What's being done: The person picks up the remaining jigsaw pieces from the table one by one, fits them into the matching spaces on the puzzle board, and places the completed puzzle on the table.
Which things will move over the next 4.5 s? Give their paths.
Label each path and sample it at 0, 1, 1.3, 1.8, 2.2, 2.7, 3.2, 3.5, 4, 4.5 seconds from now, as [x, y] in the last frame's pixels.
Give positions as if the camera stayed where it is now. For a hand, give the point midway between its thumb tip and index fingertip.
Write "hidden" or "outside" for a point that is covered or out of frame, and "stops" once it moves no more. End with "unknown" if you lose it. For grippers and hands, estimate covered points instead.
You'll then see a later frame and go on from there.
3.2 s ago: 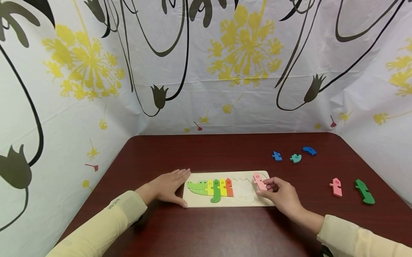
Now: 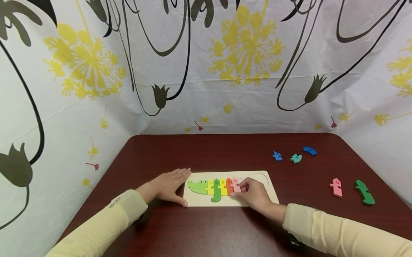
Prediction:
right hand: [239, 192] [239, 193] [240, 192] [244, 188] [246, 184] [252, 180] [261, 176] [265, 174] [274, 174] [284, 174]

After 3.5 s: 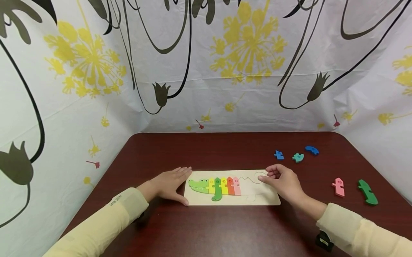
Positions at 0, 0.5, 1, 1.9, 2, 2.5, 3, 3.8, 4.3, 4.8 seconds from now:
right hand: [267, 174] [275, 174] [286, 173] [307, 176] [310, 176] [328, 178] [345, 181] [350, 192] [348, 194] [347, 195]

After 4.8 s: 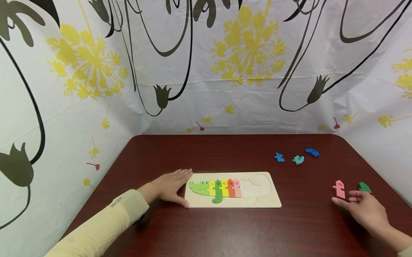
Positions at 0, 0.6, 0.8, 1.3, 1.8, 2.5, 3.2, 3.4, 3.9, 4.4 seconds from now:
darker pink puzzle piece: [340, 189] [340, 189] [340, 189] [340, 189] [340, 189] [339, 189] [338, 186] [335, 183] [319, 178] [307, 176]
right hand: [347, 197] [346, 193] [346, 193] [346, 193] [346, 192] [346, 193] [344, 191] [340, 187] [324, 183] [310, 181]

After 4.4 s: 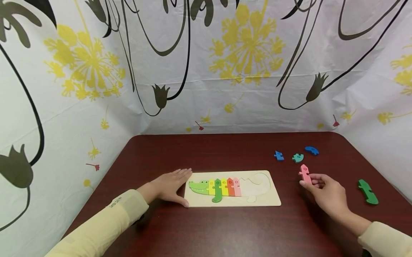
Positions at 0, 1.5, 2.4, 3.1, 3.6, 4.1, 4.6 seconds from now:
darker pink puzzle piece: [306, 174] [272, 177] [258, 180] [249, 182] [246, 183] [244, 185] [243, 186]
right hand: [310, 180] [276, 182] [262, 186] [253, 188] [250, 190] stops

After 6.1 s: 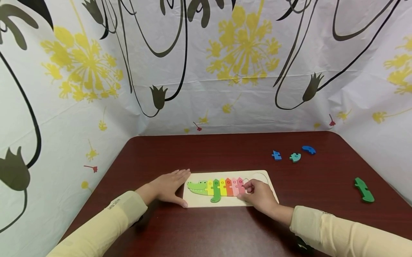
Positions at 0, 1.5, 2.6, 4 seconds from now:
right hand: [245, 194] [252, 182] [282, 170] [330, 168]

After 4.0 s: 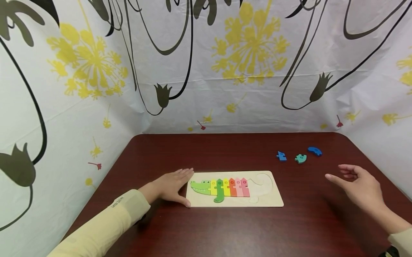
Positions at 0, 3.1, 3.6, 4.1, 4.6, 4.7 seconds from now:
right hand: [337, 171] [377, 200] [376, 200] [376, 200] [377, 197] [378, 196]

